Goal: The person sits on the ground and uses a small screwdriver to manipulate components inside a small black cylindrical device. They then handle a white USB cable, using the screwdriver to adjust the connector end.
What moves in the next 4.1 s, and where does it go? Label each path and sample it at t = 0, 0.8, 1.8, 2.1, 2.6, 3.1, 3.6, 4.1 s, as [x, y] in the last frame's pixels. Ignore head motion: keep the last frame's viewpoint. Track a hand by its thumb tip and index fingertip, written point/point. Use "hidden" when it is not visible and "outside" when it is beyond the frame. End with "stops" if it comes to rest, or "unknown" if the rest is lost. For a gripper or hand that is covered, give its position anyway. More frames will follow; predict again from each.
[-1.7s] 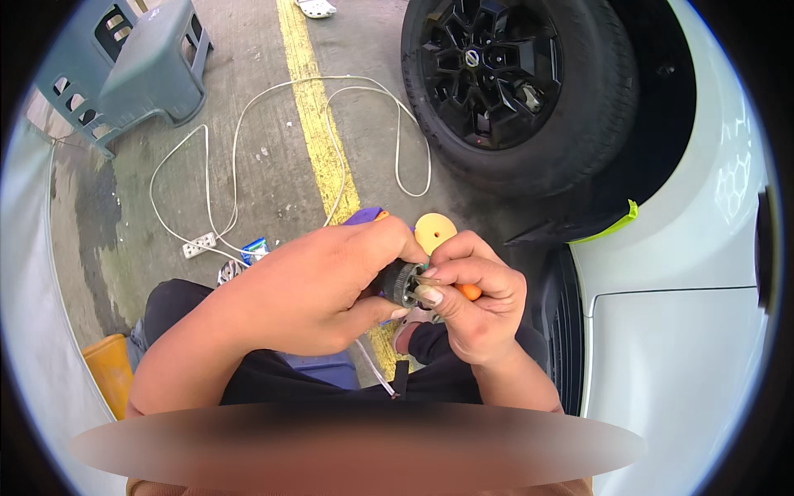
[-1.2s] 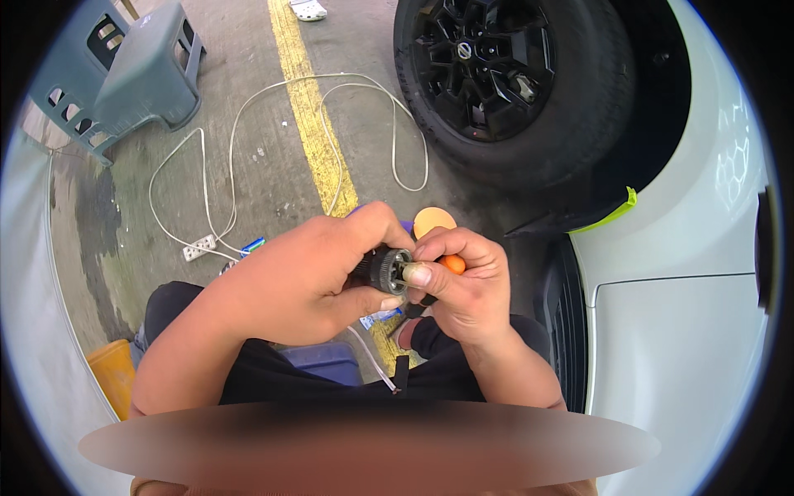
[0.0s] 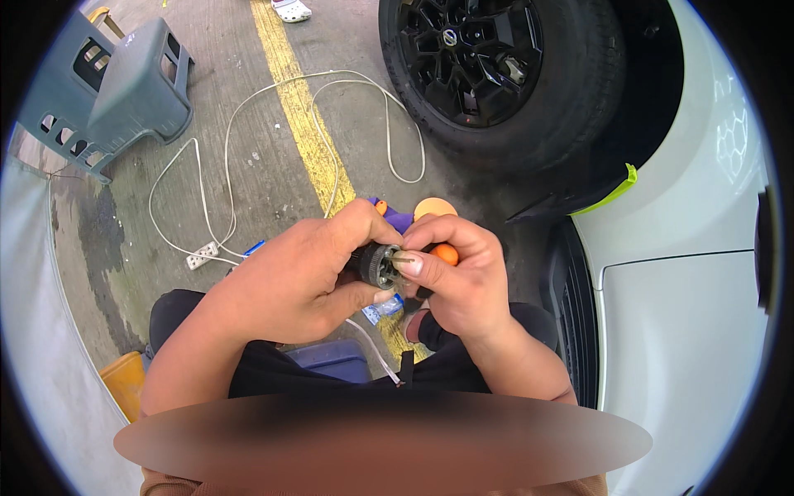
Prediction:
black round electrical plug: [377, 265] [367, 267] [365, 278] [368, 276] [369, 270] [362, 263] [324, 232] [330, 201]
orange and black handled screwdriver: [438, 262] [437, 285] [437, 289] [438, 290] [452, 297] [463, 233] [410, 259] [391, 268]
black handled screwdriver: hidden hidden hidden hidden hidden hidden [428, 243] [383, 224]
left hand: [378, 298]/[387, 243] [371, 302]/[374, 238] [369, 309]/[385, 253] [374, 311]/[385, 251] [378, 306]/[387, 242] [373, 302]/[378, 231] [336, 270]/[329, 199] [339, 228]/[332, 183]
right hand: [400, 258]/[405, 253] [397, 260]/[401, 252] [391, 282]/[400, 272] [393, 277]/[403, 269] [397, 278]/[403, 259] [450, 196]/[448, 180] [388, 261]/[390, 253] [360, 283]/[362, 276]

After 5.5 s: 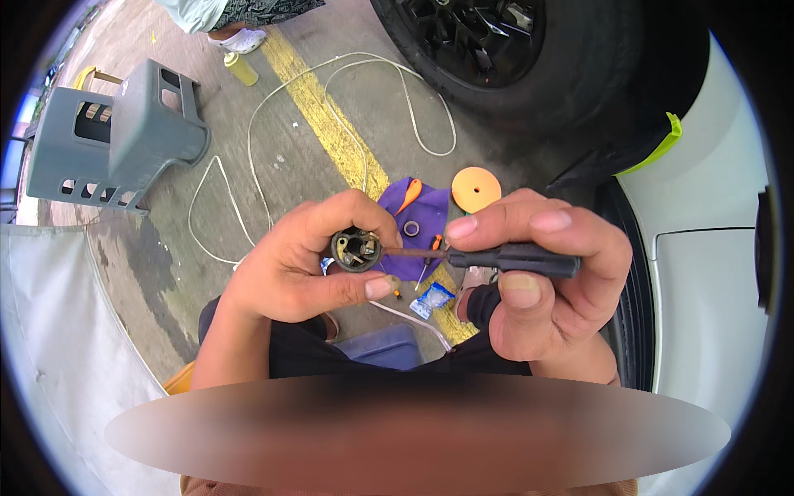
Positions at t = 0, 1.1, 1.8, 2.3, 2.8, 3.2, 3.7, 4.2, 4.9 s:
black round electrical plug: [356, 249] [337, 270] [344, 282] [340, 281] [337, 282] [343, 277] [345, 267] [338, 260] [326, 251]
black handled screwdriver: [486, 258] [448, 305] [434, 314] [435, 305] [449, 294] [461, 266] [461, 239] [458, 243] [450, 261]
left hand: [386, 293]/[388, 249] [361, 283]/[375, 259] [370, 282]/[387, 257] [367, 285]/[382, 258] [360, 277]/[380, 251] [362, 269]/[381, 242] [362, 257]/[376, 233] [360, 256]/[372, 235] [369, 257]/[360, 242]
right hand: [497, 297]/[536, 221] [412, 343]/[430, 333] [411, 345]/[419, 336] [412, 339]/[427, 320] [446, 327]/[469, 288] [478, 279]/[499, 240] [491, 232]/[494, 204] [474, 247]/[495, 214] [454, 296]/[489, 255]

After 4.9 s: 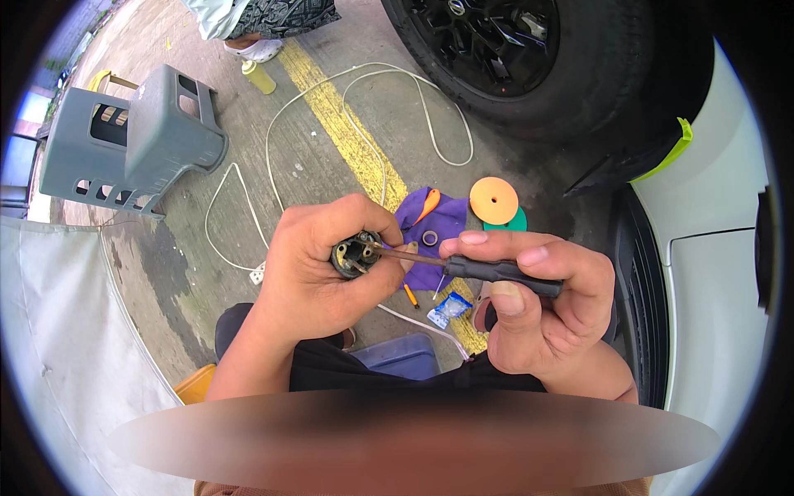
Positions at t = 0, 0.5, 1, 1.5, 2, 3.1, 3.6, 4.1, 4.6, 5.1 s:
black round electrical plug: [356, 254] [354, 240] [379, 250] [382, 240] [382, 231] [390, 238] [391, 232] [392, 229] [365, 239] [372, 239]
black handled screwdriver: [471, 268] [523, 244] [500, 248] [480, 251] [464, 254] [449, 258] [466, 251] [482, 244] [499, 236] [490, 256]
left hand: [398, 261]/[390, 246] [401, 253]/[381, 229] [402, 255]/[395, 206] [392, 243]/[390, 194] [389, 243]/[392, 196] [390, 247]/[398, 204] [385, 240]/[398, 197] [398, 246]/[404, 201] [408, 271]/[390, 230] [398, 256]/[402, 219]
right hand: [487, 296]/[522, 255] [559, 259]/[590, 217] [409, 258]/[411, 241] [412, 240]/[409, 227] [410, 239]/[411, 224] [412, 249]/[410, 228] [415, 236]/[410, 222] [415, 233]/[419, 225] [433, 245]/[428, 214] [423, 272]/[419, 251]

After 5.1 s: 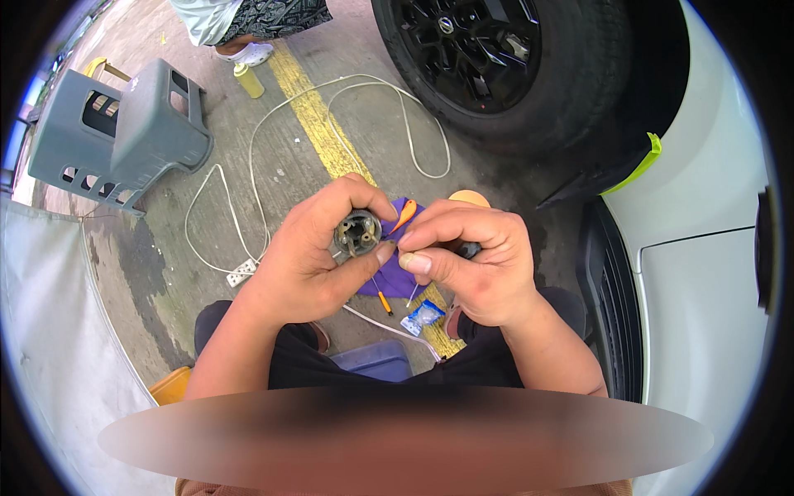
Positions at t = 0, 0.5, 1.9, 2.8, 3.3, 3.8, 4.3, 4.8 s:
black round electrical plug: [357, 233] [367, 240] [396, 252] [410, 258] [389, 243] [377, 238] [347, 239] [339, 248]
black handled screwdriver: [465, 249] [462, 253] [458, 275] [465, 261] [450, 251] [422, 280] [530, 275] [439, 303]
left hand: [381, 251]/[386, 215] [374, 253]/[390, 211] [383, 261]/[401, 220] [389, 273]/[410, 230] [390, 264]/[397, 219] [394, 260]/[389, 217] [396, 259]/[366, 230] [395, 250]/[364, 238]
right hand: [404, 263]/[401, 244] [397, 263]/[400, 247] [394, 268]/[402, 253] [412, 268]/[423, 253] [400, 249]/[409, 245] [429, 237]/[427, 221] [537, 311]/[565, 258] [445, 328]/[483, 292]

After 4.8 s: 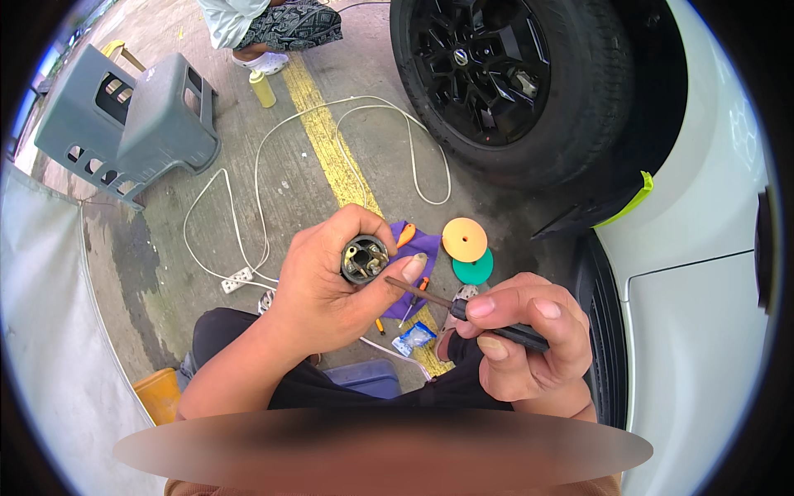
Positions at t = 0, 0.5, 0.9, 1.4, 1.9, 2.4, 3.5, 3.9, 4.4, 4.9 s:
black round electrical plug: [365, 260] [370, 263] [374, 263] [379, 267] [387, 260] [382, 250] [386, 245] [381, 255] [379, 253] [381, 245]
black handled screwdriver: [466, 311] [459, 306] [457, 301] [454, 308] [454, 291] [448, 273] [444, 262] [432, 279] [427, 275] [434, 271]
left hand: [418, 266]/[388, 253] [417, 265]/[386, 253] [418, 265]/[389, 251] [421, 270]/[394, 256] [422, 265]/[399, 251] [402, 259]/[401, 245] [410, 259]/[405, 250] [409, 271]/[400, 261] [408, 267]/[398, 261] [411, 264]/[400, 256]
right hand: [464, 336]/[511, 298] [460, 331]/[500, 290] [458, 324]/[494, 287] [451, 336]/[464, 321] [443, 317]/[460, 301] [431, 307]/[461, 250] [436, 277]/[447, 229] [425, 288]/[437, 251] [419, 289]/[427, 257] [428, 281]/[435, 251]

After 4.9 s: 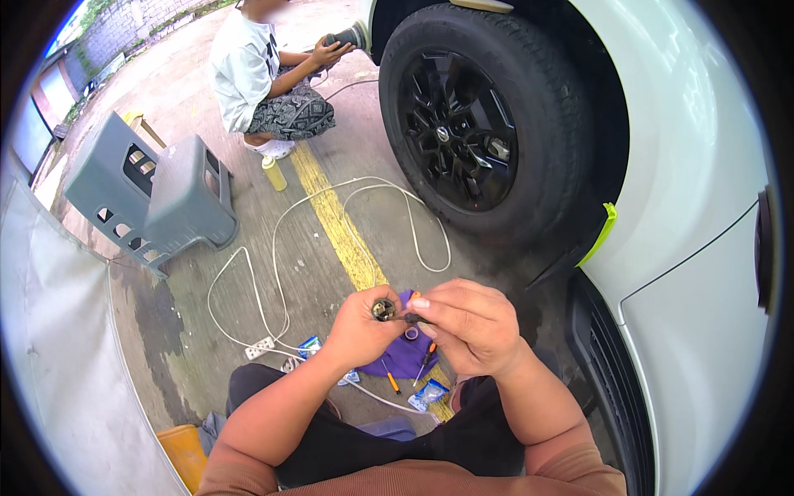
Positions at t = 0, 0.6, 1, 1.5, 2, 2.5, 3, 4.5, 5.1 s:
black round electrical plug: [383, 309] [387, 307] [381, 307] [363, 299] [368, 303] [358, 307] [354, 310] [225, 262] [314, 296]
black handled screwdriver: [416, 319] [415, 313] [414, 317] [415, 315] [398, 314] [387, 319] [387, 326] [454, 325] hidden
left hand: [409, 322]/[400, 316] [408, 322]/[399, 313] [405, 319]/[397, 311] [382, 301]/[373, 295] [378, 307]/[374, 297] [366, 316]/[362, 301] [371, 317]/[355, 309] [250, 263]/[244, 245] [331, 309]/[321, 294]
right hand: [415, 328]/[411, 303] [419, 318]/[413, 295] [412, 325]/[410, 295] [425, 324]/[429, 304] [414, 329]/[405, 310] [397, 332]/[402, 322] [393, 338]/[407, 333] [453, 328]/[453, 328] [437, 327]/[439, 328]

